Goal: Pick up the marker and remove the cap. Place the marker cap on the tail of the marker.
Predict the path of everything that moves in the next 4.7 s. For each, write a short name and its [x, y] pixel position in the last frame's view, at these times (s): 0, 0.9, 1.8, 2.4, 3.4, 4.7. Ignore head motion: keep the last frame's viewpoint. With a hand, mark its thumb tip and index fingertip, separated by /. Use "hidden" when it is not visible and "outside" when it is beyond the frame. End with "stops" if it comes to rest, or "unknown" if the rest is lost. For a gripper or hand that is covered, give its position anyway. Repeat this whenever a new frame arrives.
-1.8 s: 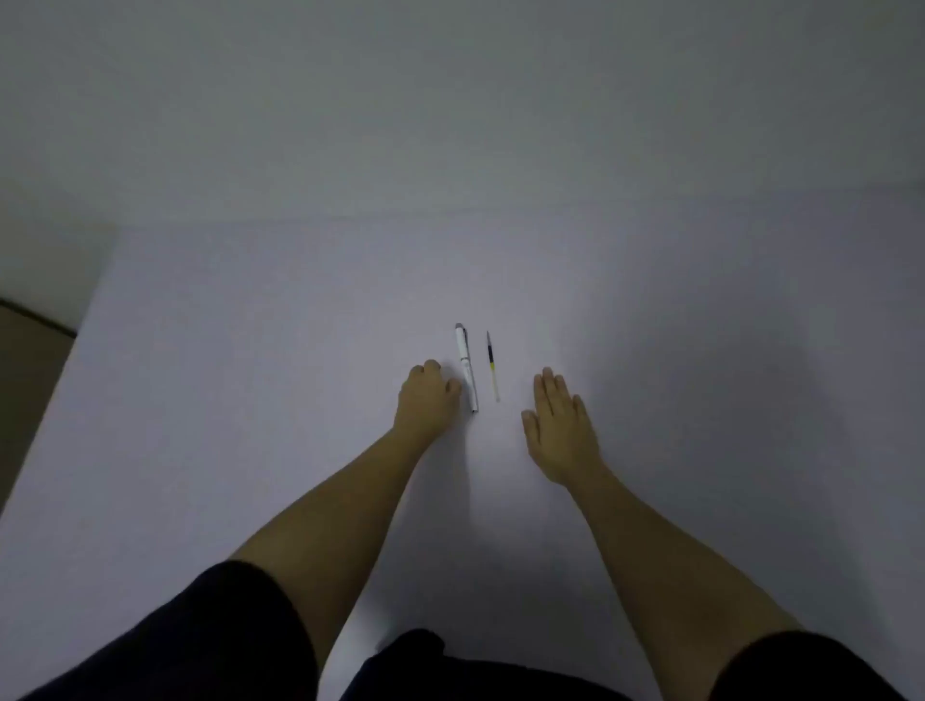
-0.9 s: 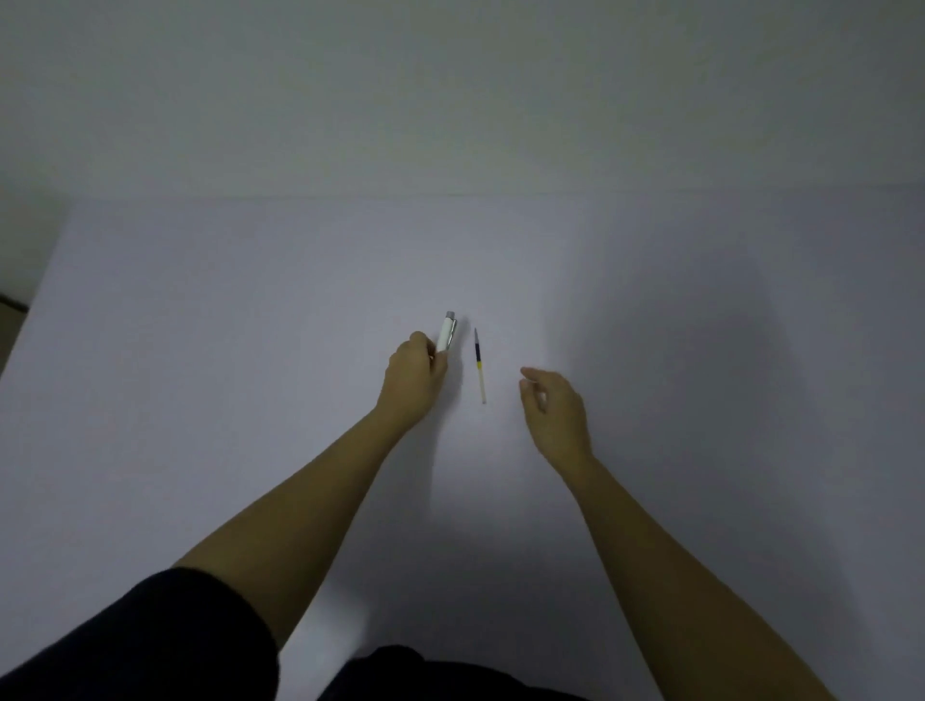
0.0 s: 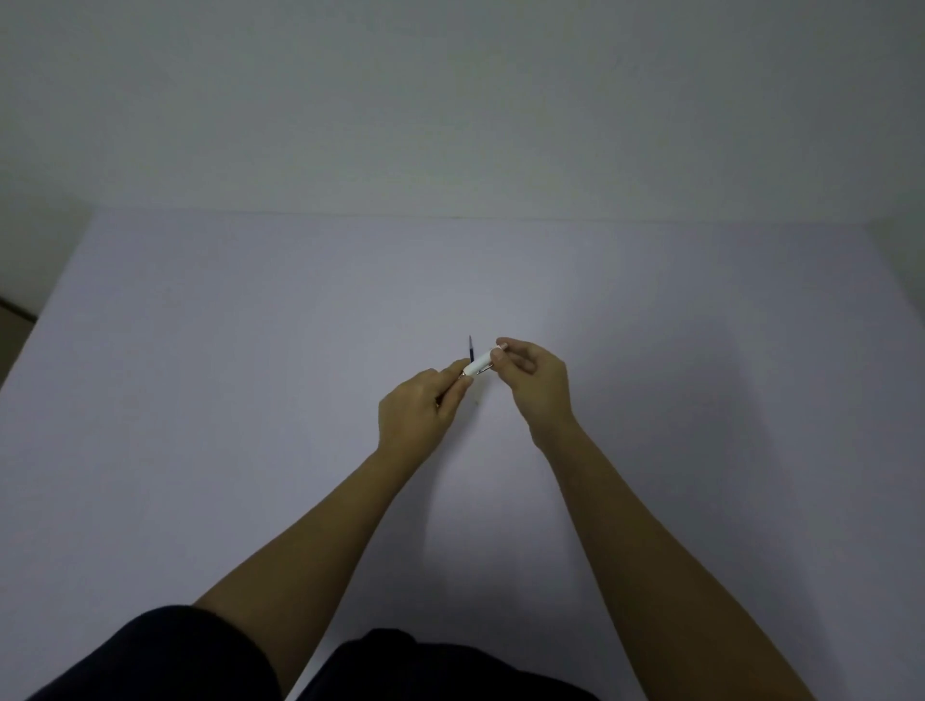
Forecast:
white pen barrel: [458, 379] [430, 388] [457, 382] [457, 375] stops
white pen cap: [483, 361] [504, 420] [511, 422] stops
metal pen tip section: hidden [450, 372] [466, 374] [480, 376] [492, 370] [510, 367]
left hand: [463, 375]/[465, 356] [439, 382]/[434, 369] [455, 382]/[451, 398] [461, 377]/[455, 383] [455, 376]/[448, 385] [455, 373]/[445, 385]
right hand: [495, 352]/[494, 344] [508, 404]/[516, 396] [478, 377]/[470, 378] [483, 371]/[481, 364] [501, 354]/[494, 358] [493, 369]/[489, 348]

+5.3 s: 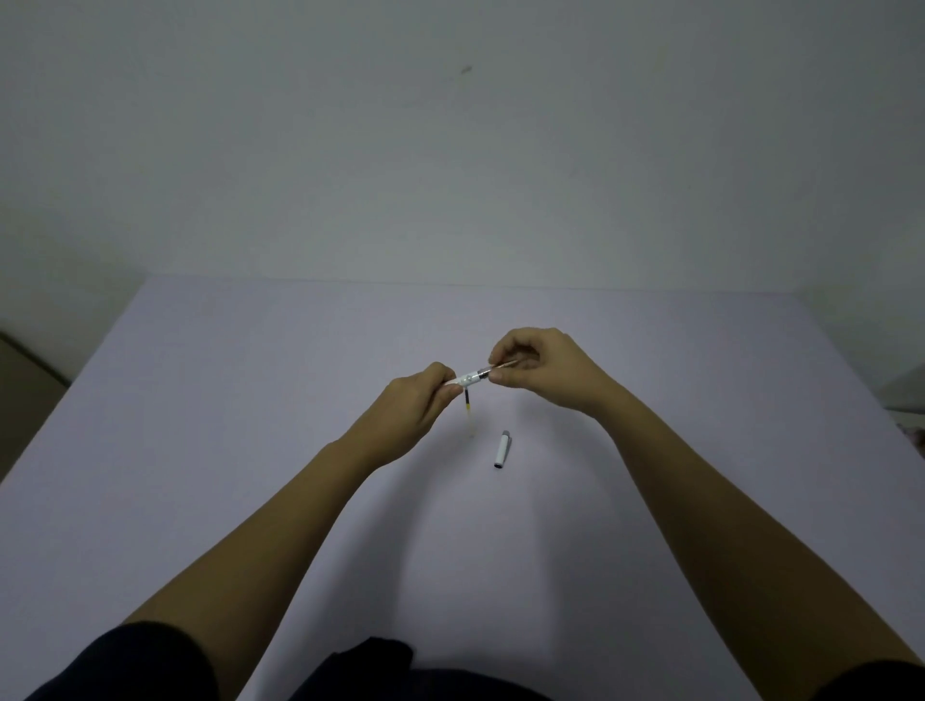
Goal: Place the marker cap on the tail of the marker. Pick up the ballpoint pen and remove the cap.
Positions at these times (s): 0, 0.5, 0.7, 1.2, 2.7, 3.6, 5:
white pen barrel: [455, 382] [453, 380] [454, 378] [445, 383] [444, 374] [429, 362] [410, 373]
metal pen tip section: [494, 369] [488, 371] [494, 365] [519, 329] [509, 453] stops
white pen refill: hidden hidden hidden [474, 366] [467, 354] [485, 391] [480, 407]
black and yellow pen refill: [468, 405] [468, 405] [468, 405] [468, 405] [468, 405] [468, 405] [461, 349]
left hand: [455, 382]/[447, 394] [452, 381]/[445, 394] [452, 381]/[446, 393] [444, 386]/[441, 399] [441, 376]/[438, 393] [432, 362]/[425, 379] [408, 376]/[414, 374]
right hand: [486, 372]/[488, 361] [485, 361]/[494, 369] [490, 371]/[494, 355] [519, 331]/[516, 319] [511, 403]/[513, 401] [482, 369]/[491, 371] [467, 335]/[469, 330]

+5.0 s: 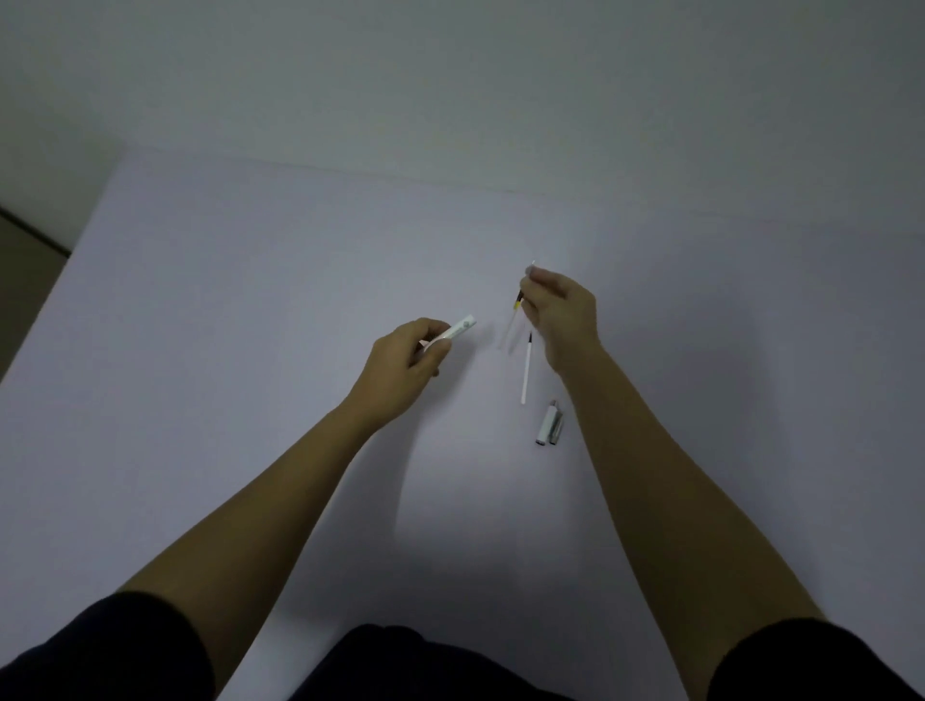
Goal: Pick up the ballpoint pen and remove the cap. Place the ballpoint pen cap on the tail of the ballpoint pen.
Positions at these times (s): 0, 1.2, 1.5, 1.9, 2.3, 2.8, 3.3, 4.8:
white pen barrel: [447, 334] [494, 322] [493, 319] [488, 324] [481, 325] [483, 330] [483, 329] [493, 350]
metal pen tip section: [556, 428] [556, 428] [556, 428] [556, 428] [556, 428] [557, 424] [558, 430] [586, 317]
black and yellow pen refill: [516, 306] [542, 301] [530, 299] [524, 304] [516, 305] [518, 311] [518, 310] [530, 339]
left hand: [443, 339]/[451, 335] [485, 330]/[492, 319] [487, 328]/[494, 319] [482, 330]/[491, 324] [475, 330]/[484, 324] [479, 334]/[488, 329] [478, 334]/[486, 328] [486, 354]/[497, 347]
right hand: [526, 284]/[529, 276] [574, 278]/[574, 278] [552, 295]/[544, 299] [549, 420]/[560, 385] [541, 437]/[557, 408] [539, 437]/[556, 404] [552, 433]/[559, 403] [602, 308]/[600, 299]

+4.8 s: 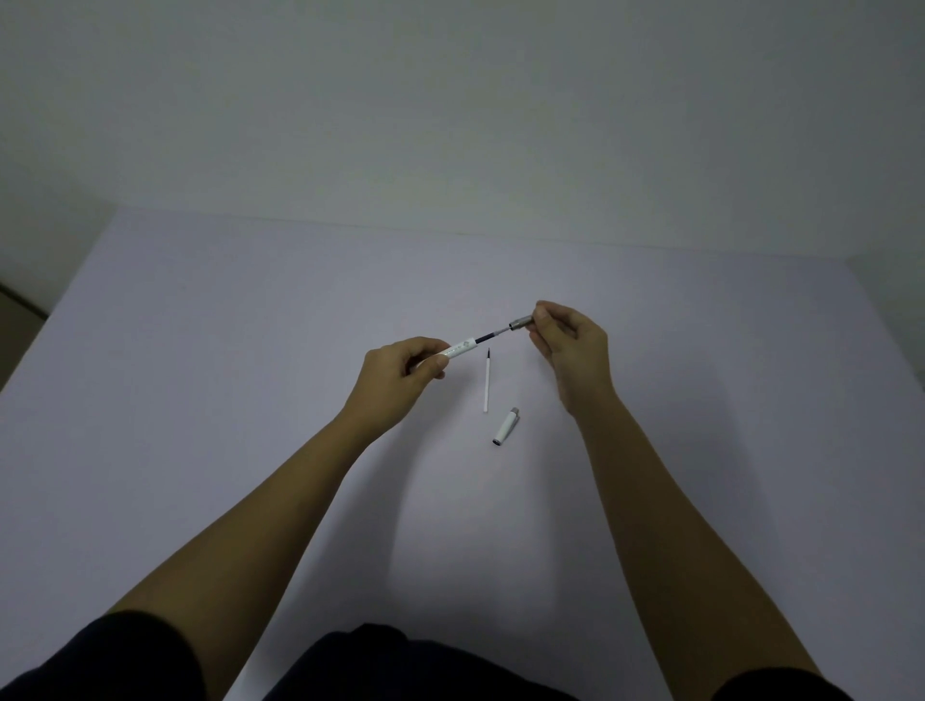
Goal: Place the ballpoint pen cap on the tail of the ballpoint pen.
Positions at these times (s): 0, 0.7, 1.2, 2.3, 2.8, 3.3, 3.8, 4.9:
metal pen tip section: [526, 321] [516, 334] [510, 341] [502, 345] stops
left hand: [443, 355]/[452, 349] [441, 358]/[455, 352] [435, 349]/[451, 346] [444, 348]/[460, 339] [439, 348]/[454, 346] [440, 341]/[455, 329] [444, 344]/[458, 329] [447, 346]/[463, 336]
right hand: [538, 313]/[536, 305] [529, 323]/[531, 322] [518, 335]/[521, 331] [506, 326]/[507, 345] [501, 343]/[496, 331] [502, 336]/[497, 327] [501, 327]/[497, 321] [507, 335]/[503, 336]

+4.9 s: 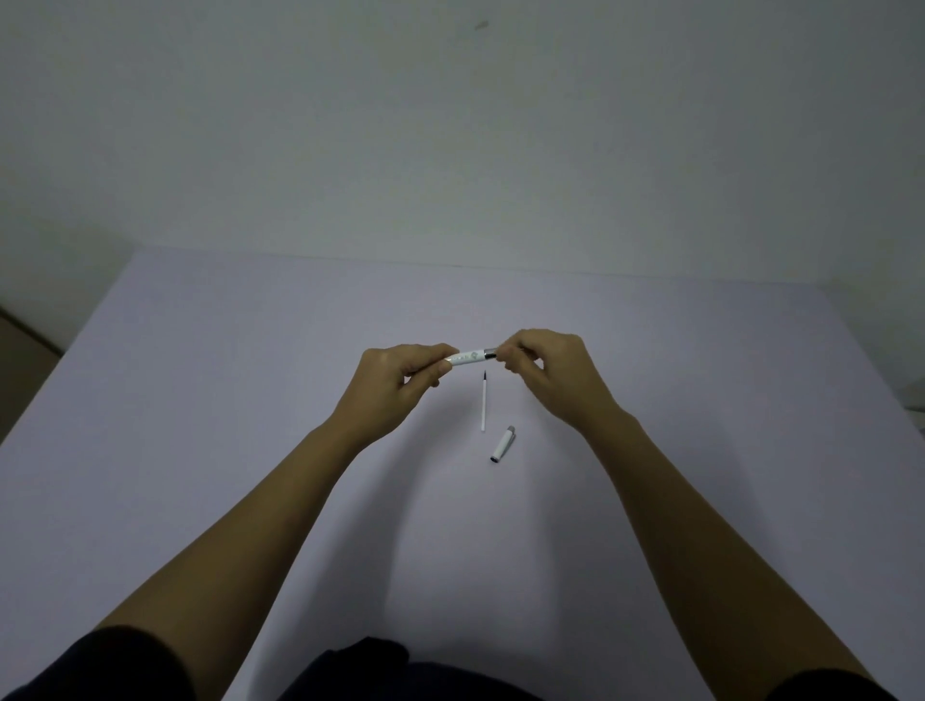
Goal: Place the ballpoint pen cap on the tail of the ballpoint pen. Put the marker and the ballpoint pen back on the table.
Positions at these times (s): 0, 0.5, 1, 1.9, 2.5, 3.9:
white pen barrel: [455, 360] [458, 360] [457, 362] [448, 370] [442, 382] [453, 404]
white pen cap: [503, 445] [503, 445] [503, 445] [512, 441] [517, 359] [456, 384]
metal pen tip section: [494, 353] [503, 351] [494, 352] [489, 358] [480, 370] hidden
left hand: [445, 360]/[459, 351] [448, 359]/[462, 350] [445, 366]/[457, 351] [436, 374]/[445, 362] [430, 385]/[440, 375] [452, 408]/[447, 425]
right hand: [500, 350]/[496, 351] [503, 349]/[500, 351] [499, 348]/[491, 349] [506, 433]/[515, 433] [527, 346]/[522, 356] [505, 407]/[512, 388]

